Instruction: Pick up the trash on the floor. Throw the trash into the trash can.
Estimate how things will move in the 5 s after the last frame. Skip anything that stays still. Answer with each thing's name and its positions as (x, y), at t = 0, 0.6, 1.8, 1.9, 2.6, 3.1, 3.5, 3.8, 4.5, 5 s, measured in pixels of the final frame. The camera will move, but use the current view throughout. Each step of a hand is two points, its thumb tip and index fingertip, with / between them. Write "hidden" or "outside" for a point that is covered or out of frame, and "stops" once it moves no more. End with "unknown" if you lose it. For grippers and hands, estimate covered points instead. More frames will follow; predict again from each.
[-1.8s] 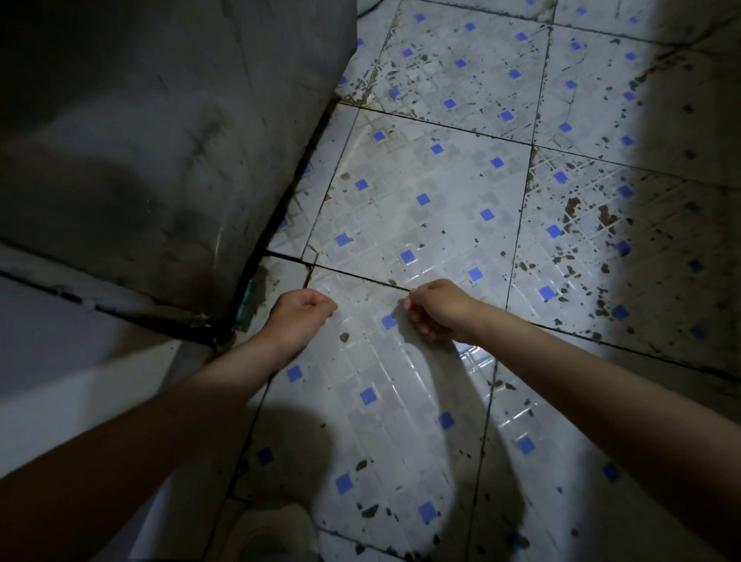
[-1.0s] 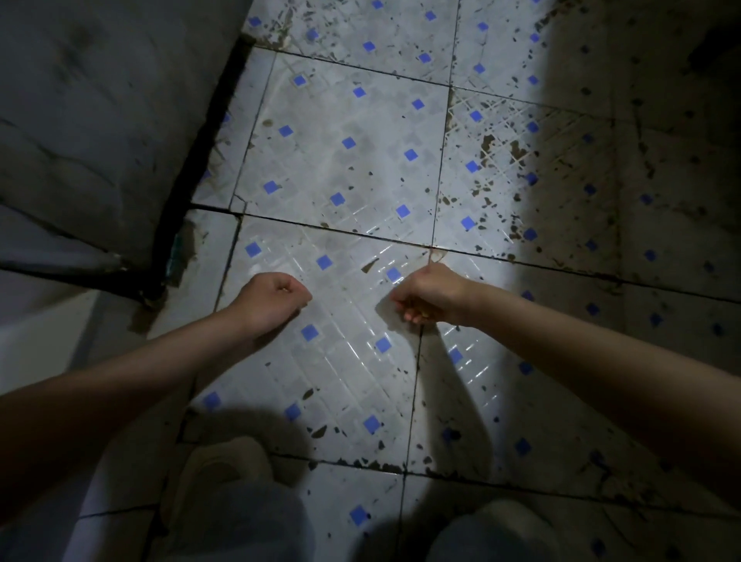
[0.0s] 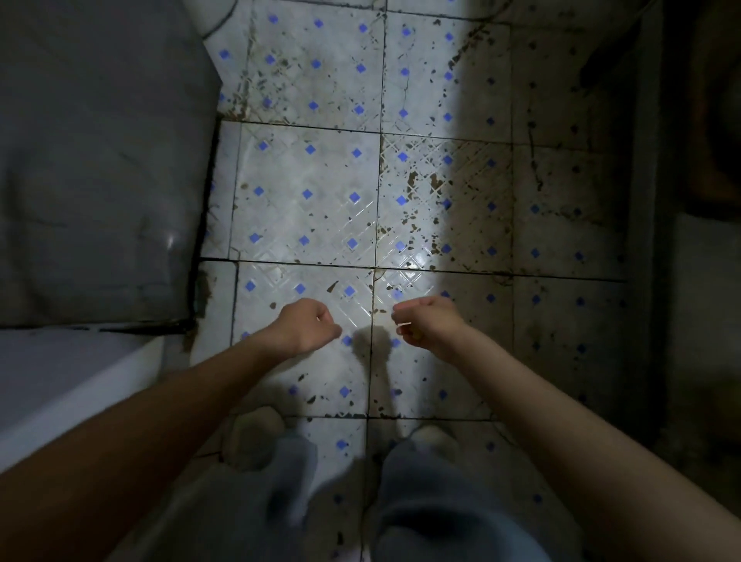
small pale trash scraps: (403, 326) (542, 459) hidden hidden hidden hidden hidden hidden hidden hidden
left hand: (342, 326)/(333, 332) (379, 468)/(342, 478) unknown
right hand: (392, 322)/(393, 315) (525, 424)/(523, 402) unknown

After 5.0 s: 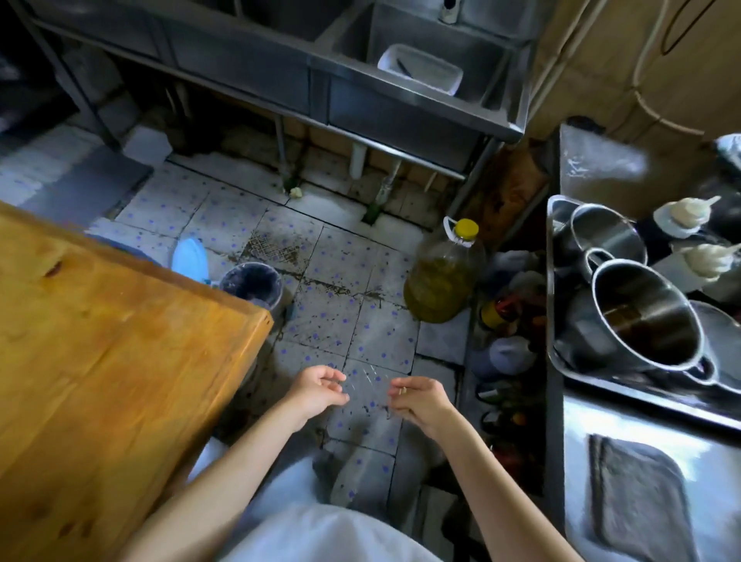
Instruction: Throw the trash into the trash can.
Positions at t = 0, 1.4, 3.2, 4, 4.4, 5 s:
small pale trash scraps: (401, 392) (324, 193) (256, 249) hidden hidden hidden
left hand: (347, 398)/(345, 383) (302, 223)/(291, 220) (253, 268)/(243, 271) (253, 267)/(240, 267) (251, 266)/(240, 265) (250, 260)/(237, 253)
right hand: (390, 408)/(390, 391) (326, 202)/(316, 195) (253, 245)/(251, 251) (256, 249)/(254, 254) (257, 248)/(255, 253) (249, 241)/(241, 236)

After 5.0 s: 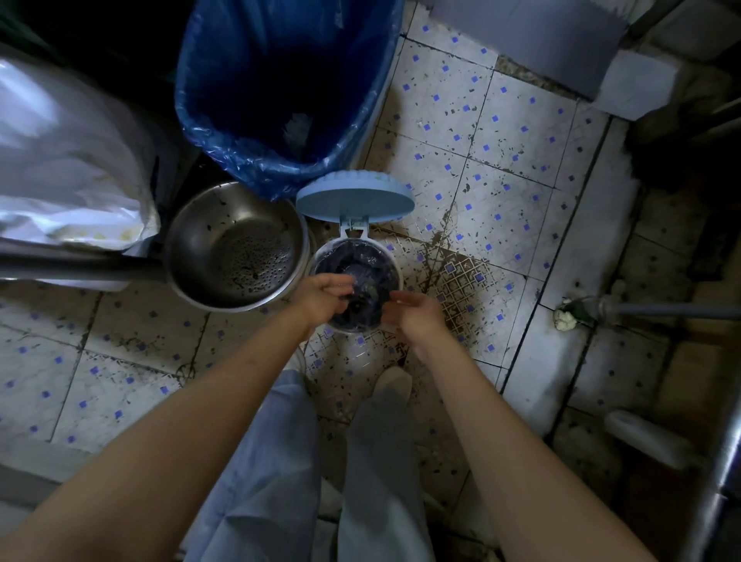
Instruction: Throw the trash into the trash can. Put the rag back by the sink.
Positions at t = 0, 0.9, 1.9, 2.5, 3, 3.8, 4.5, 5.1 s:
left hand: (342, 314)/(356, 287) (341, 333)/(351, 292) (157, 525)/(145, 469) outside outside unknown
right hand: (377, 310)/(386, 295) (378, 340)/(383, 294) (267, 472)/(258, 420) outside/(118, 537) outside unknown

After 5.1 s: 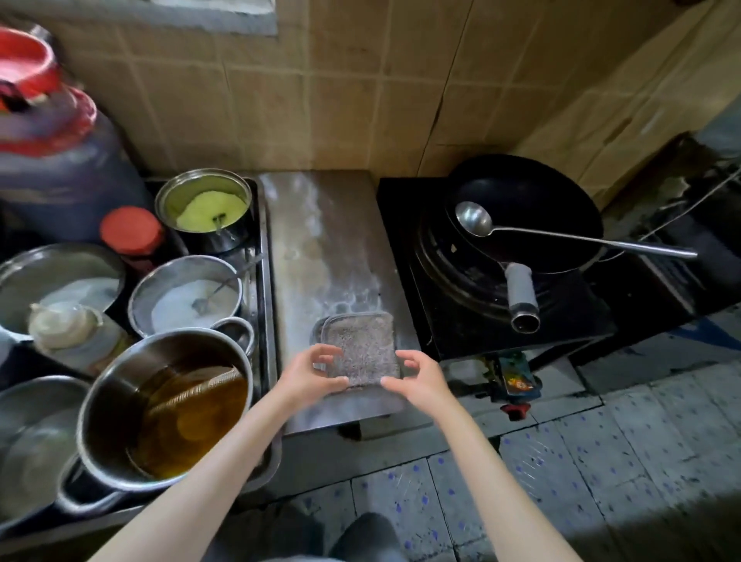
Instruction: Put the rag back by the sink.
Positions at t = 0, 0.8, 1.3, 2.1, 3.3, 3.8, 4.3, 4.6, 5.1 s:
folded gray rag: (358, 346) (361, 349) (362, 347) (362, 370) (356, 437) outside outside outside outside
left hand: (351, 382)/(343, 352) (356, 369)/(335, 339) (346, 361)/(334, 334) (346, 385)/(332, 352) (358, 467)/(323, 451) outside outside outside outside
right hand: (380, 378)/(395, 351) (371, 361)/(375, 334) (372, 361)/(380, 328) (380, 385)/(375, 341) (387, 435)/(347, 398) (318, 558)/(264, 529) outside outside outside

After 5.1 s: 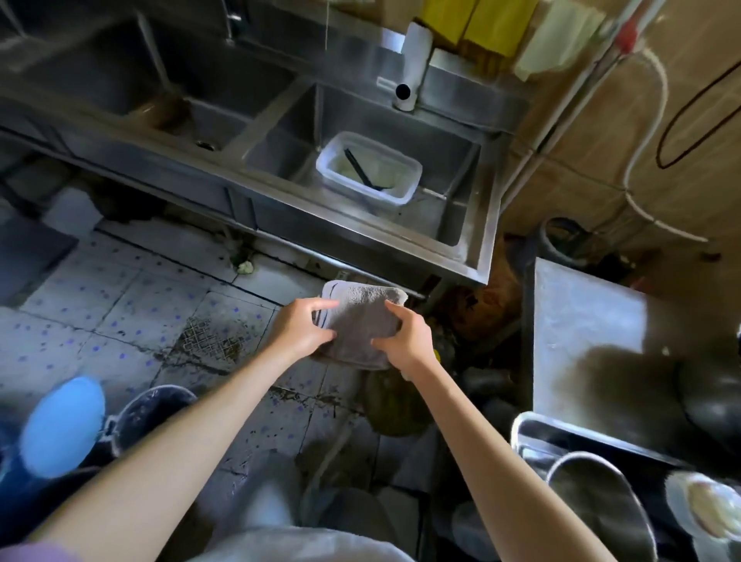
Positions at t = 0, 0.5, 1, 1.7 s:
folded gray rag: (360, 322) (359, 232) (360, 219) (362, 222)
left hand: (336, 332)/(336, 300) (338, 236)/(342, 214) (338, 222)/(346, 202) (346, 217)/(350, 200)
right hand: (369, 340)/(388, 299) (364, 247)/(385, 217) (373, 235)/(389, 207) (373, 234)/(380, 212)

